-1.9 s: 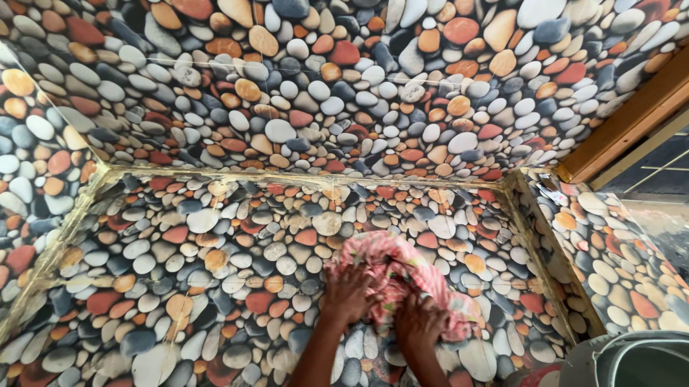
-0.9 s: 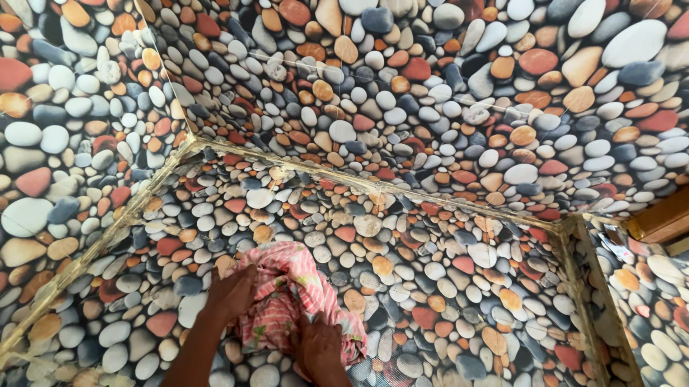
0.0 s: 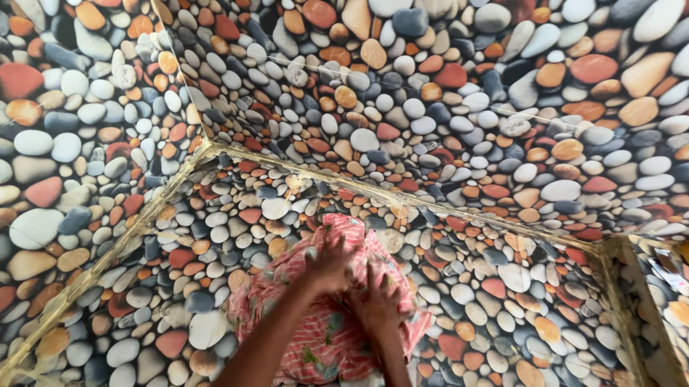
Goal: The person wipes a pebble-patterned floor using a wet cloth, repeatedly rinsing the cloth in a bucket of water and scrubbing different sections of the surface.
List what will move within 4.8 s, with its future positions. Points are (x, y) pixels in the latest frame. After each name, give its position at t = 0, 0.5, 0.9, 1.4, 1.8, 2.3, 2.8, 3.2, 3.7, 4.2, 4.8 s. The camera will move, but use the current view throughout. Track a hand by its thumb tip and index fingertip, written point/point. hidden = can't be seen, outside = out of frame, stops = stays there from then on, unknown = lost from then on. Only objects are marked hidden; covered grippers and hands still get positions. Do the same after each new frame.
pink striped floral cloth: (323, 306) (333, 300) (301, 291) (249, 285) (213, 273) (188, 277) (162, 302) (170, 309) (225, 325) (327, 318) (355, 334)
left hand: (348, 275)/(359, 245) (348, 292)/(352, 267) (312, 286)/(319, 262) (257, 268)/(263, 245) (209, 257)/(205, 236) (164, 283)/(157, 262) (131, 316)/(120, 294) (155, 329)/(137, 307) (230, 355)/(209, 330) (328, 369)/(316, 331) (342, 380)/(346, 329)
right hand: (347, 291)/(371, 265) (325, 316)/(355, 289) (275, 334)/(310, 297) (221, 338)/(240, 291) (195, 317)/(203, 279) (184, 315)/(177, 292) (159, 339)/(151, 318) (192, 336)/(181, 316) (260, 337)/(252, 314) (364, 329)/(358, 311) (383, 376)/(387, 350)

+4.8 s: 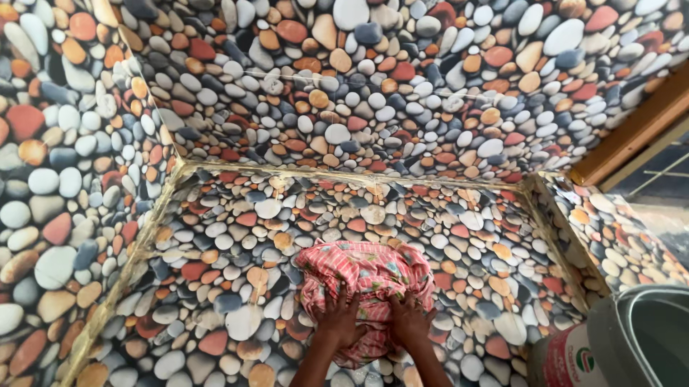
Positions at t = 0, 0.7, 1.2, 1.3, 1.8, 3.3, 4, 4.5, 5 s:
gray plastic bucket: (624, 344) (624, 344) (624, 344) (624, 344) (624, 344) outside outside (678, 291) (662, 264)
left hand: (368, 330)/(358, 291) (358, 327)/(352, 290) (366, 313)/(355, 280) (366, 313)/(356, 279) (369, 309)/(358, 275) (609, 338)/(594, 296) (565, 263)/(535, 222) (560, 246)/(550, 227) (556, 241)/(534, 226)
right hand: (396, 320)/(392, 299) (383, 339)/(381, 303) (384, 327)/(384, 284) (384, 326)/(384, 282) (383, 332)/(382, 292) outside (597, 241)/(585, 224) (649, 276)/(688, 277) (665, 265)/(681, 251)

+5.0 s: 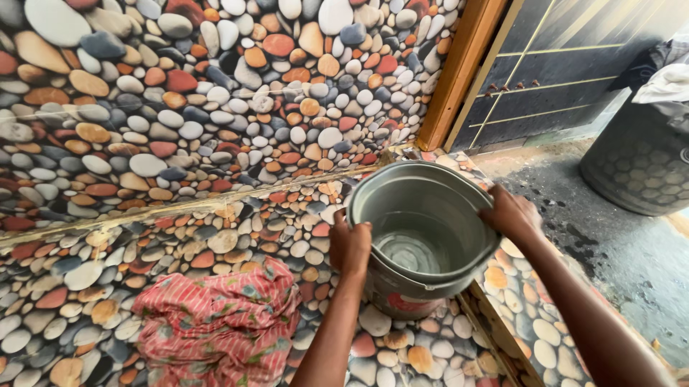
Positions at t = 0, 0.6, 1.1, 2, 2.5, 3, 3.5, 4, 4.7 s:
pink striped floral cloth: (217, 325) (217, 325) (217, 325) (217, 325) (217, 325) (217, 325) (217, 325) (211, 341) (248, 329)
gray plastic bucket: (418, 239) (365, 202) (386, 196) (301, 181) (237, 177) (224, 182) (232, 185) stops
left hand: (366, 225)/(349, 213) (334, 234)/(338, 245) (371, 237)/(367, 243) (247, 184)/(230, 171) (235, 203)/(181, 225) (235, 187)/(188, 225) (241, 199)/(189, 218) (214, 354)/(197, 327) (274, 351)/(257, 318)
right hand: (480, 212)/(492, 194) (383, 149)/(380, 128) (317, 222)/(327, 202) (337, 224)/(326, 221) (298, 204)/(282, 193) (285, 197)/(261, 169) (287, 209)/(272, 169) (207, 329)/(225, 290) (259, 329)/(269, 295)

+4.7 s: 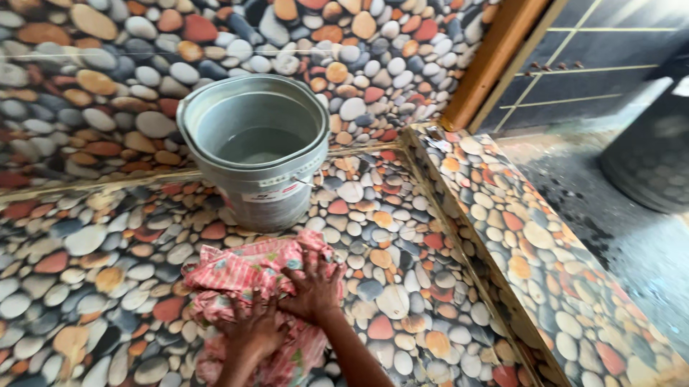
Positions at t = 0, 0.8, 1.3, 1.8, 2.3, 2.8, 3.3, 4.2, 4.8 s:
pink striped floral cloth: (265, 303) (317, 283) (349, 255) (381, 252) (411, 282) (416, 295) (387, 302) (501, 263) (494, 252)
left hand: (291, 327)/(273, 293) (368, 346)/(340, 292) (389, 306)/(363, 253) (411, 311)/(398, 254) (428, 346)/(426, 287) (411, 358)/(415, 303) (383, 318)/(365, 278) (481, 264)/(492, 244) (485, 268)/(482, 228)
right hand: (276, 304)/(286, 270) (346, 296)/(353, 266) (365, 255)/(372, 226) (402, 259)/(411, 233) (435, 297)/(449, 273) (427, 320)/(449, 302) (400, 297)/(400, 280) (498, 252)/(508, 238) (488, 232)/(498, 217)

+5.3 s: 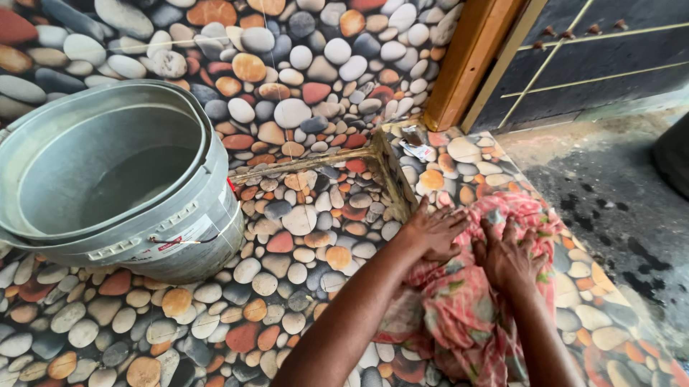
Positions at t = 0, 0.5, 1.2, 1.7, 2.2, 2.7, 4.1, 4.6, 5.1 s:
pink striped floral cloth: (474, 285) (469, 300) outside outside outside outside (485, 266) (464, 238) (461, 230)
left hand: (459, 249)/(466, 217) (478, 296)/(469, 256) outside outside outside outside/(615, 377) (476, 264)/(454, 212) (420, 181)/(429, 172) (407, 151)/(410, 145)
right hand: (472, 240)/(483, 219) (478, 270)/(492, 245) outside outside outside (620, 373)/(666, 380) (464, 212)/(479, 194) (446, 187)/(459, 172) (446, 180)/(456, 166)

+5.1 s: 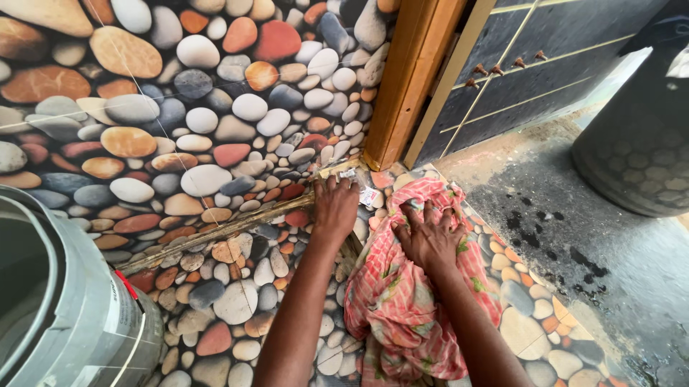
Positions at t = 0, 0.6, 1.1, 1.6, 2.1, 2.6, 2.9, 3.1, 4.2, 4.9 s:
pink striped floral cloth: (420, 279) (429, 278) (426, 275) (423, 277) (421, 275) (421, 274) (423, 275) (424, 274) (371, 240) (371, 236)
small printed sachet: (349, 176) (349, 176) (349, 176) (367, 189) (374, 192) (361, 194) (354, 189) (356, 193) (304, 232) (304, 226)
crumpled white wrapper: (366, 196) (410, 164) hidden hidden hidden hidden hidden hidden hidden hidden
left hand: (350, 196)/(353, 187) (403, 175)/(407, 177) (377, 218)/(388, 214) (355, 213)/(352, 198) (356, 195)/(365, 189) (343, 188)/(341, 178) (350, 193)/(337, 176) (343, 195)/(333, 186) (297, 243)/(295, 239) (299, 236)/(293, 232)
right hand: (397, 225)/(406, 206) (401, 224)/(413, 200) (402, 219)/(412, 200) (401, 220)/(412, 201) (401, 220)/(417, 200) (399, 221)/(419, 201) (400, 221)/(419, 201) (400, 221)/(419, 202) (333, 192)/(338, 168) (337, 192)/(338, 171)

